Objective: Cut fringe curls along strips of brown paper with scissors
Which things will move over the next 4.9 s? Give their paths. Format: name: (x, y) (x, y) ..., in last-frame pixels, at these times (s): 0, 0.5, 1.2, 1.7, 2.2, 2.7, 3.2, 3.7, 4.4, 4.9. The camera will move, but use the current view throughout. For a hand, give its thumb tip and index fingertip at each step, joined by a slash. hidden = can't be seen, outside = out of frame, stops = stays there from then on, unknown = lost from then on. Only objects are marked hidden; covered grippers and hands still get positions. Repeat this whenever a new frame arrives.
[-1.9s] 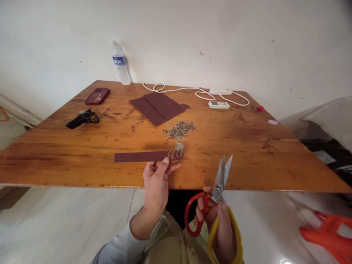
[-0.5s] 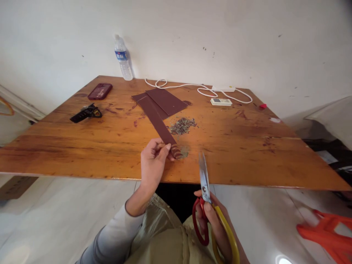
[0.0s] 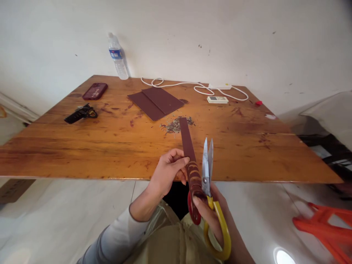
fringed brown paper strip: (190, 153) (186, 159) (177, 147) (175, 137) stops
scissors with red and yellow handles: (204, 192) (204, 189) (205, 190) (197, 199) (197, 198) stops
left hand: (196, 158)/(186, 161) (201, 181)/(189, 185) (194, 163)/(182, 166) (187, 144)/(177, 154) (189, 144)/(180, 154) (191, 146)/(183, 154) stops

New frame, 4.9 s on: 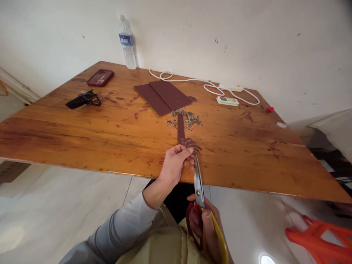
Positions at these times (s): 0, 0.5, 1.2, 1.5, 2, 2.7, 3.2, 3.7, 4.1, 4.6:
scissors with red and yellow handles: (201, 202) (203, 203) (206, 203) (209, 203) (209, 203) (210, 203) (204, 200) stops

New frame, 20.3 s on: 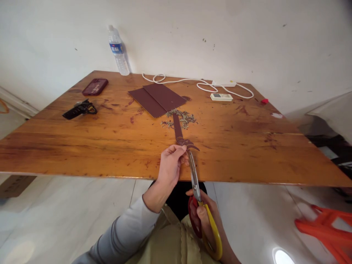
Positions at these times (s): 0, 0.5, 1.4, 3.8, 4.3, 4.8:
fringed brown paper strip: (179, 134) (179, 134) (179, 133) (180, 126) stops
scissors with red and yellow handles: (197, 196) (198, 195) (199, 194) (205, 187) (205, 189) (208, 190)

